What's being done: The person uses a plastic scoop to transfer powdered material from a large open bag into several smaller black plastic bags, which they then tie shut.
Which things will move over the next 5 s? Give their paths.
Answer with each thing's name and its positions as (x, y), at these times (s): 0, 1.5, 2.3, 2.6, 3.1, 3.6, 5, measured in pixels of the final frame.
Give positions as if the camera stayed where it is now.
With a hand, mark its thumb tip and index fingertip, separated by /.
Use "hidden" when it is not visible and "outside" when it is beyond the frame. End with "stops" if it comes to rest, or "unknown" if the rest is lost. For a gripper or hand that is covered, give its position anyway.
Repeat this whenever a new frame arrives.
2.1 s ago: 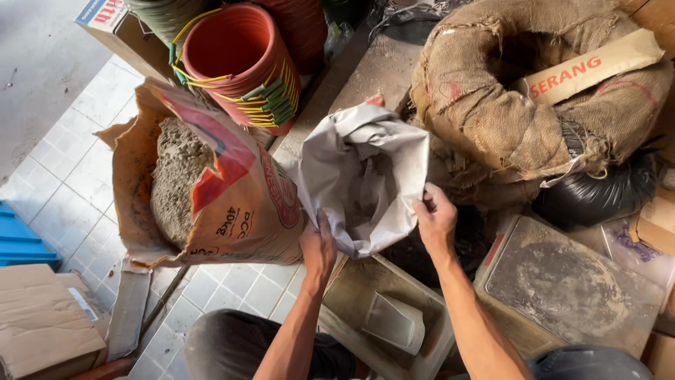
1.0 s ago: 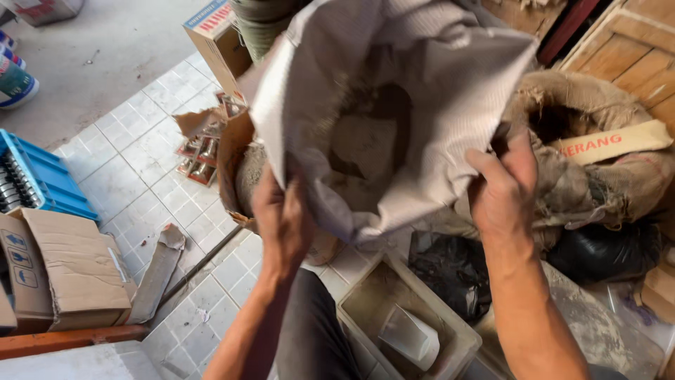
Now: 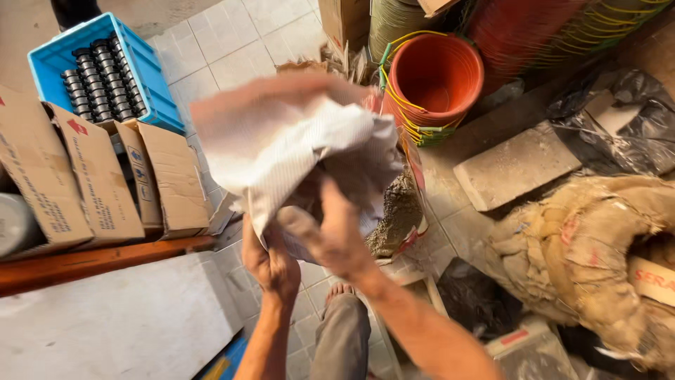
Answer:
white woven sack with brown paper layer: (301, 158) (278, 197) (326, 212) (298, 210) (254, 225) (251, 249) (296, 128)
large brown paper cement bag: (399, 206) (399, 206) (399, 206) (399, 206) (399, 206) (399, 206) (370, 208)
left hand: (264, 228)/(277, 211) (276, 168)/(273, 183) (367, 220)/(353, 226) (310, 199)/(304, 207) (164, 256)/(180, 265) (191, 233)/(171, 257) (400, 128)/(402, 136)
right hand: (284, 220)/(300, 187) (341, 241)/(334, 236) (404, 283)/(387, 291) (379, 277)/(366, 268) (244, 301)/(255, 319) (196, 322)/(213, 329) (350, 276)/(349, 275)

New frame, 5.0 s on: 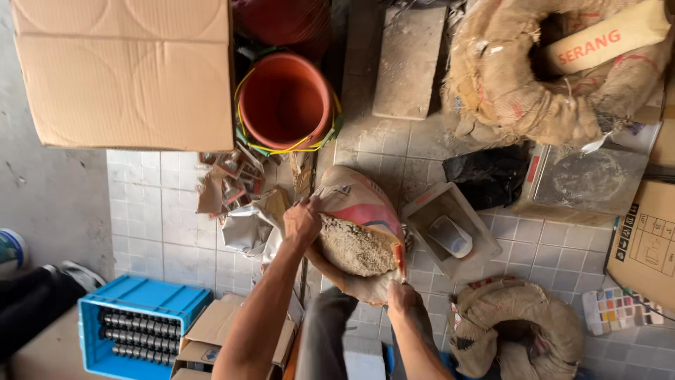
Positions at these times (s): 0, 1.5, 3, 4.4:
large brown paper cement bag: (356, 234) (374, 212) (390, 161) (409, 136)
left hand: (311, 209)/(318, 205) (325, 206)/(317, 205) (341, 197)/(325, 209) (354, 130)/(352, 126)
right hand: (394, 298)/(393, 295) (384, 289)/(396, 289) (436, 161)/(434, 163) (461, 140)/(465, 144)

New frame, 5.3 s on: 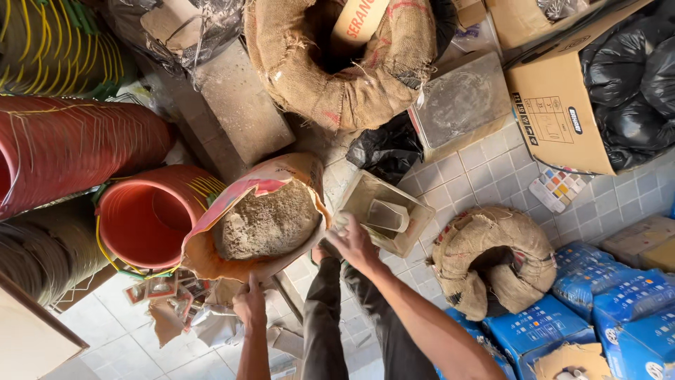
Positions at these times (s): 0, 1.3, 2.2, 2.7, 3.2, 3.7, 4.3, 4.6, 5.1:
large brown paper cement bag: (262, 220) (279, 227) stops
beige rectangular plastic tub: (385, 213) (374, 219) (337, 235) stops
white plastic scoop: (387, 216) (387, 216) (345, 217) (342, 222) stops
small black plastic bag: (386, 148) (386, 148) (400, 139) (406, 167) (402, 189) (381, 216) (378, 236) (376, 238) (382, 243)
left hand: (251, 278)/(266, 291) (336, 241)/(329, 235) (371, 221)/(357, 222) (422, 198)/(418, 196) (414, 218)/(402, 214) (388, 228)/(393, 233) (382, 241)/(391, 247) (377, 241)/(384, 244) (376, 247)/(383, 255)
right hand: (328, 238)/(340, 222) (416, 205)/(418, 199) (420, 150)/(424, 156) (434, 172)/(433, 169) (419, 203)/(410, 198) (410, 246)/(389, 231) (404, 260)/(388, 254) (398, 250)/(393, 255) (385, 247)/(395, 237)

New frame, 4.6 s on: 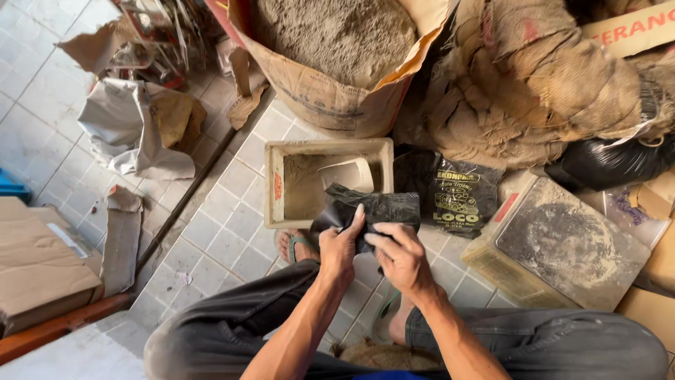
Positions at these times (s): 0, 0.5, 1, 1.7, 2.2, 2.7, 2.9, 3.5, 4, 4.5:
white plastic scoop: (348, 175) (348, 175) (348, 175) (348, 175) (348, 175) (348, 175) (348, 175) (358, 182) (365, 188) (365, 181)
small black plastic bag: (369, 214) (367, 226) (363, 198) (343, 201) (333, 196) (330, 190) (336, 193) (323, 188) (310, 182) (321, 190)
left hand: (370, 214)/(367, 232) (369, 208)/(359, 229) (306, 212)/(300, 191) (289, 181)/(297, 176) (274, 178)/(278, 176) (271, 202)/(270, 190) (287, 200)/(291, 189) (273, 200)/(289, 200) (266, 205)/(270, 183) (288, 210)/(295, 185)
right hand: (375, 251)/(366, 247) (364, 234)/(385, 242) (393, 187)/(410, 201) (384, 190)/(386, 194) (381, 188)/(379, 174) (362, 184)/(374, 175) (315, 204)/(311, 198) (346, 185)/(348, 174) (379, 201)/(385, 197) (380, 207)/(404, 198)

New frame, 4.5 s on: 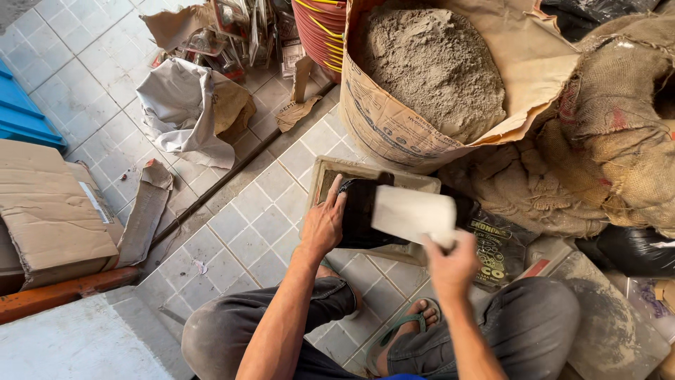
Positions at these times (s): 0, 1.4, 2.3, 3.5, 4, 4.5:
white plastic scoop: (413, 215) (406, 208) (414, 224) (395, 211) (393, 205) (554, 92)
small black plastic bag: (362, 211) (354, 210) (388, 206) (373, 216) (359, 203) (377, 213)
left hand: (332, 227)/(345, 204) (323, 222)/(325, 210) (348, 225)/(366, 210) (357, 247)/(353, 226) (338, 206)/(328, 187) (341, 202)/(334, 205)
right hand: (425, 244)/(451, 242) (409, 232)/(425, 232) (406, 224)/(423, 225) (398, 232)/(413, 233) (396, 231)/(407, 236) (566, 116)/(635, 132)

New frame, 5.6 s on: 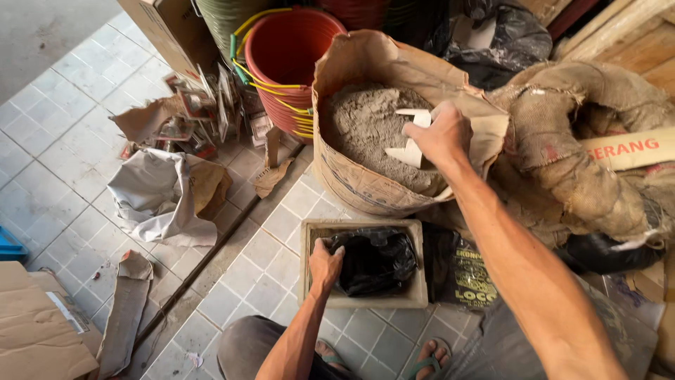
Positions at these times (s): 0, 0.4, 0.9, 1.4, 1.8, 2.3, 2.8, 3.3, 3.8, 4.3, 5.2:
white plastic scoop: (411, 137) (419, 146) (445, 120) (401, 253) (385, 266) (372, 261) (415, 265) (449, 133) (418, 134) (422, 141) (442, 183)
small black plastic bag: (372, 260) (367, 264) (368, 263) (355, 289) (350, 264) (366, 264) (355, 278) (368, 267) (368, 263) (368, 267) (368, 271)
left hand: (343, 255)/(331, 251) (338, 270)/(327, 266) (334, 264)/(330, 271) (334, 264)/(331, 269) (336, 269)/(331, 271) (345, 263)/(341, 264) (341, 265)/(336, 273) (346, 261)/(343, 263) (346, 263)/(343, 266) (344, 261)/(341, 264) (338, 257)/(334, 270)
right hand: (409, 139)/(431, 134) (429, 142)/(445, 136) (486, 134)/(505, 133) (439, 257)/(452, 251) (397, 278)/(414, 272) (358, 284)/(366, 270) (433, 279)/(464, 279) (448, 139)/(478, 128) (419, 135)/(432, 144) (440, 135)/(451, 141) (496, 201)/(508, 203)

